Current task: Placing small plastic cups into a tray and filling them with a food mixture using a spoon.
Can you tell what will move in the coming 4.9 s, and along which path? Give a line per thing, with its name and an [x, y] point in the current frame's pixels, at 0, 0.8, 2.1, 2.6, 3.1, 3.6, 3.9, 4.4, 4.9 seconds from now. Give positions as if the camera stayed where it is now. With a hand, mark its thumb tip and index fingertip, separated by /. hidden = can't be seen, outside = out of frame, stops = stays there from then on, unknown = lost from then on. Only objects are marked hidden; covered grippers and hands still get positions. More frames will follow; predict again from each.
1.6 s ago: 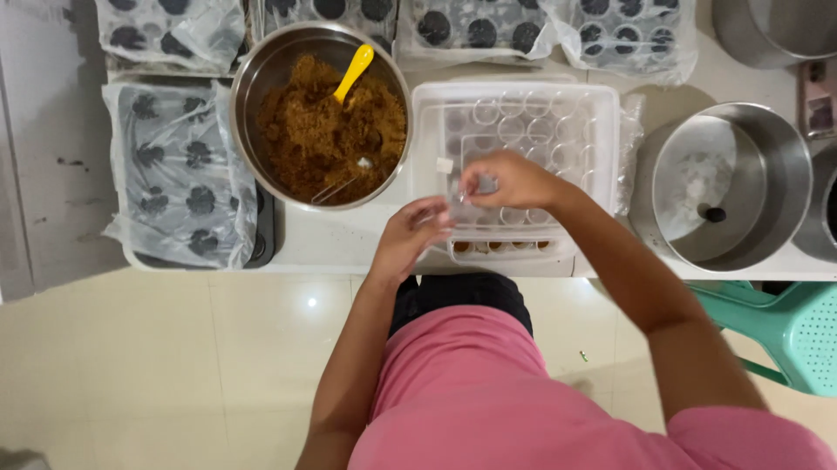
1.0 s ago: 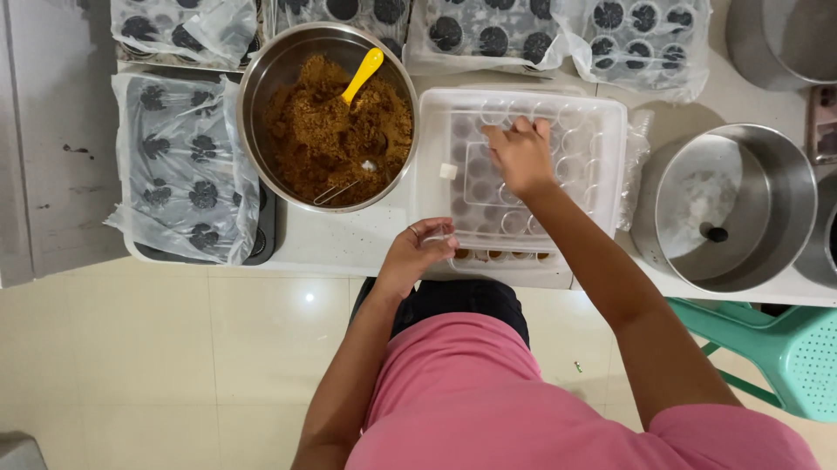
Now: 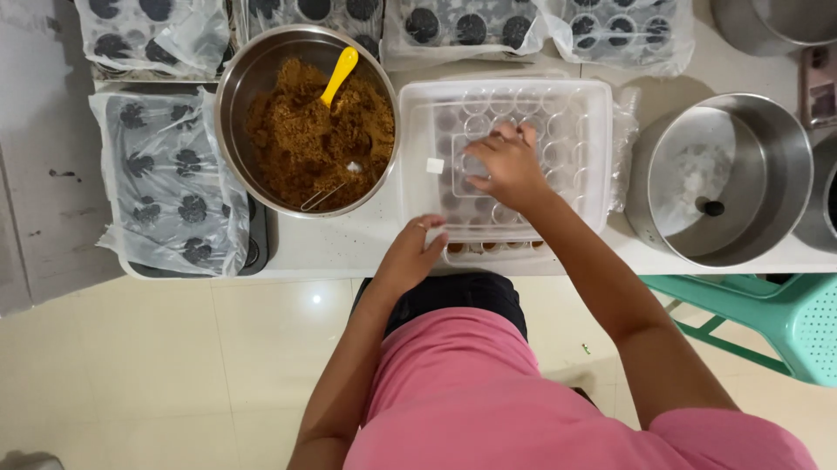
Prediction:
plastic sleeve of clear cups: [624, 150] [624, 150] [624, 150] [620, 155] [609, 158] [587, 162] [582, 161] [580, 161] [637, 152]
left hand: [443, 234]/[440, 219] [448, 223]/[447, 203] [466, 188]/[461, 167] [642, 179]/[649, 170] [618, 169]/[620, 138] [584, 182]/[593, 168] [595, 174]/[587, 160] [587, 177]/[595, 169] [642, 173]/[663, 162]
right hand: [466, 183]/[464, 154] [491, 121]/[489, 120] [598, 232]/[609, 223] [584, 212]/[616, 201] [597, 214]/[623, 198] [590, 203]/[618, 190] [588, 207]/[616, 192] [599, 236]/[620, 224] [602, 224]/[627, 207]

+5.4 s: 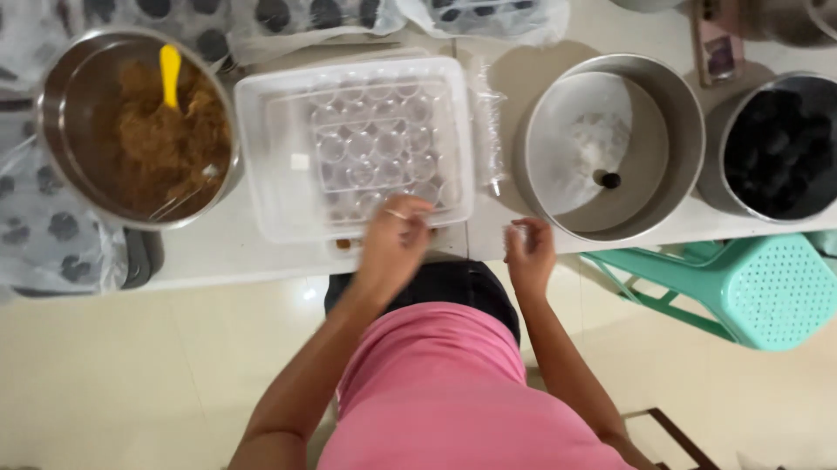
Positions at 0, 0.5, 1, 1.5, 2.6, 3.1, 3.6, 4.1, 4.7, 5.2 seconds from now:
stack of small clear cups: [518, 240] [407, 251] [284, 298] [236, 278] [236, 273] [233, 274] [238, 272] [242, 266] [248, 263] [233, 265]
small clear plastic cup: hidden hidden hidden [295, 206] [289, 206] [289, 197] [306, 188] [288, 193] [263, 202] hidden
small clear plastic cup: hidden hidden hidden hidden hidden hidden hidden hidden [238, 265] [284, 118]
left hand: [421, 222]/[428, 209] [391, 236]/[422, 234] [291, 295]/[301, 264] [230, 282]/[242, 258] [234, 281]/[247, 255] [229, 282]/[244, 257] [234, 278]/[252, 254] [236, 273]/[256, 248] [236, 262]/[262, 242] [217, 264]/[239, 247]
right hand: [505, 229]/[518, 223] [412, 247]/[404, 233] [283, 324]/[262, 288] [318, 217]/[312, 180] [327, 231]/[304, 206] [321, 215]/[308, 195] [317, 194]/[340, 192] [283, 222]/[284, 198] [237, 290]/[212, 255] [288, 132]/[271, 101]

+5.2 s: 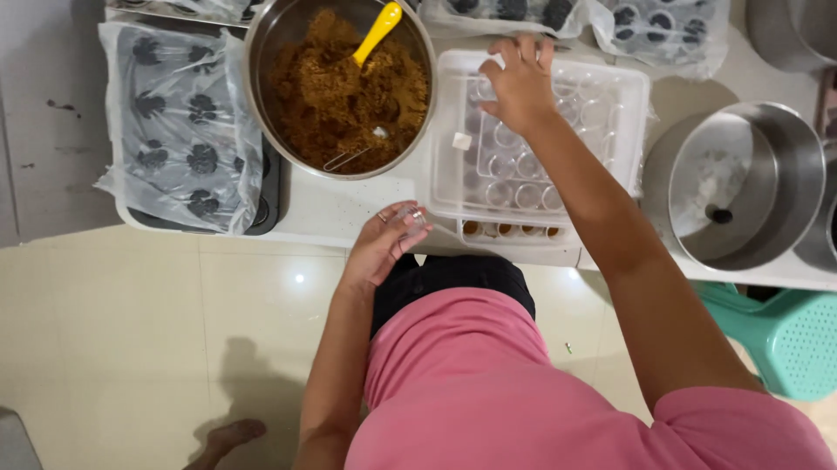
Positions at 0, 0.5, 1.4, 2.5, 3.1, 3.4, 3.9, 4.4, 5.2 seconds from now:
stack of small clear cups: [412, 222] [411, 223] [406, 216] [424, 217] [411, 223] [409, 222] [432, 217] [421, 221] [433, 222]
small clear plastic cup: hidden hidden hidden [456, 208] [460, 182] [451, 175] hidden hidden hidden
small clear plastic cup: hidden hidden hidden hidden hidden hidden [473, 189] [484, 142] [482, 139]
left hand: [408, 217]/[413, 205] [414, 219]/[418, 206] [404, 208]/[411, 198] [427, 215]/[432, 205] [412, 216]/[417, 207] [415, 221]/[415, 208] [446, 217]/[446, 200] [424, 213]/[427, 203] [417, 199]/[439, 200]
right hand: [482, 106]/[483, 72] [482, 102]/[481, 74] [473, 138]/[473, 104] [439, 231]/[421, 199] [457, 204]/[440, 163] [446, 194]/[439, 168] [463, 202]/[455, 185] [476, 153]/[477, 151] [439, 239]/[432, 213]

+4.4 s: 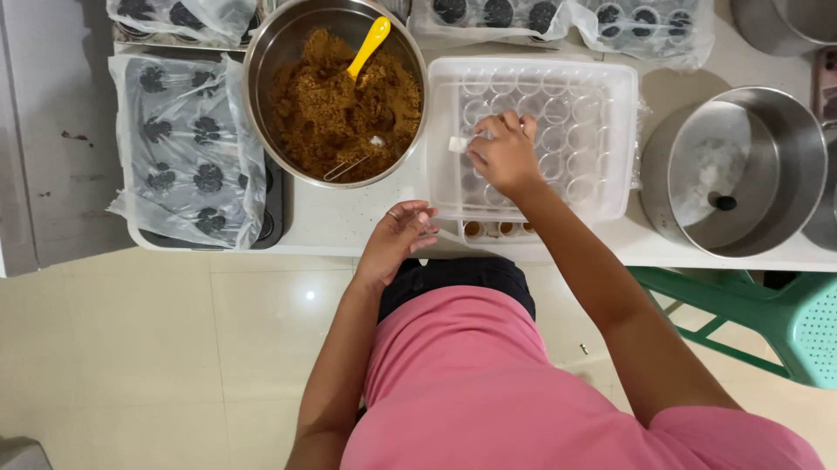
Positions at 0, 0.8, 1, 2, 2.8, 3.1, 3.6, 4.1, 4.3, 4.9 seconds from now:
plastic sleeve of clear cups: [641, 144] [641, 144] [641, 144] [641, 144] [641, 144] [641, 144] [641, 144] [641, 144] [643, 120] [646, 129]
small clear plastic cup: hidden hidden [456, 220] [469, 168] [478, 162] [474, 163] hidden hidden hidden hidden
left hand: [423, 216]/[426, 206] [416, 202]/[438, 202] [419, 203]/[440, 202] [400, 210]/[419, 207] [403, 213]/[422, 209] [402, 213]/[421, 209] [458, 207]/[474, 211] [511, 225]/[520, 230] [517, 232]/[526, 235] [519, 237]/[528, 241]
right hand: [472, 155]/[473, 153] [438, 240]/[430, 215] [443, 249]/[432, 216] [461, 181]/[463, 157] [474, 159]/[476, 156] [502, 152]/[508, 139] [624, 215]/[641, 201] [610, 188]/[638, 167] [612, 183]/[630, 162] [617, 198]/[638, 185]

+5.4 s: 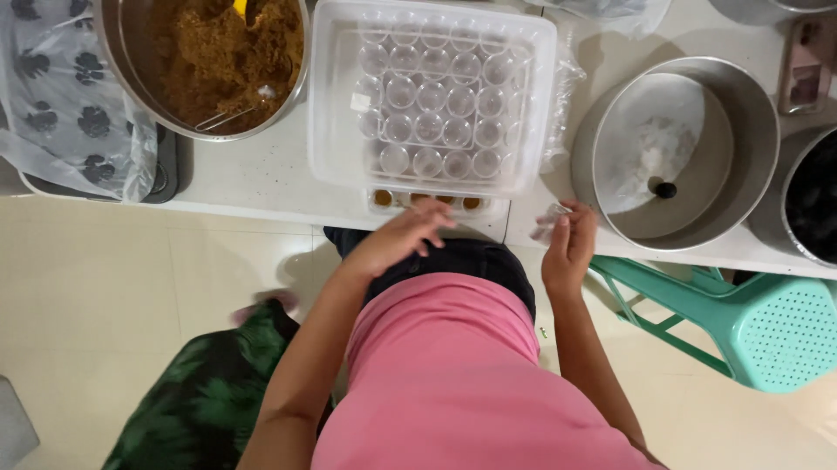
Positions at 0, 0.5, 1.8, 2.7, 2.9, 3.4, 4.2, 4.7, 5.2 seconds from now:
short stack of small clear cups: [552, 222] [391, 213] [249, 192] [250, 195] [259, 197] [286, 191] [291, 189] [282, 189] [280, 184]
small clear plastic cup: hidden hidden [333, 153] [341, 154] [350, 158] [357, 147] stops
left hand: [440, 214]/[450, 213] [396, 223]/[406, 195] [264, 204]/[268, 172] [265, 207]/[270, 178] [272, 209]/[276, 182] [299, 199]/[304, 175] [305, 197]/[310, 172] [297, 198]/[303, 173] [292, 192]/[298, 168]
right hand: [560, 213]/[558, 213] [408, 235]/[404, 226] [344, 166]/[340, 164] [355, 168]/[351, 167] [362, 171]/[359, 163] [521, 184]/[504, 168] [447, 187]/[436, 162] [401, 182]/[386, 156] [408, 177]/[386, 157]

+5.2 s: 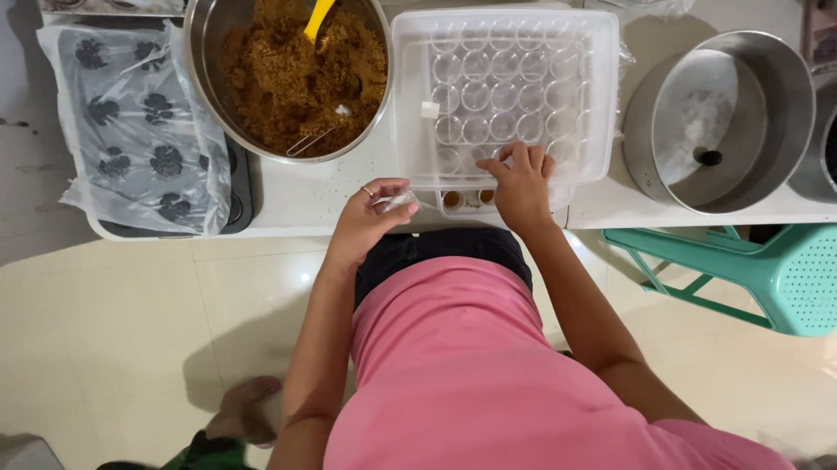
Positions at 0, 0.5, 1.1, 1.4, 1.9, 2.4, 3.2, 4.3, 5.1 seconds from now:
right hand: [501, 184]/[481, 166] [598, 180]/[582, 160] [576, 176]/[559, 156] [540, 189]/[518, 168] [537, 186]/[518, 170] [529, 188]/[509, 168] [568, 152]/[565, 134] [551, 75]/[536, 58] [543, 153]/[524, 135]

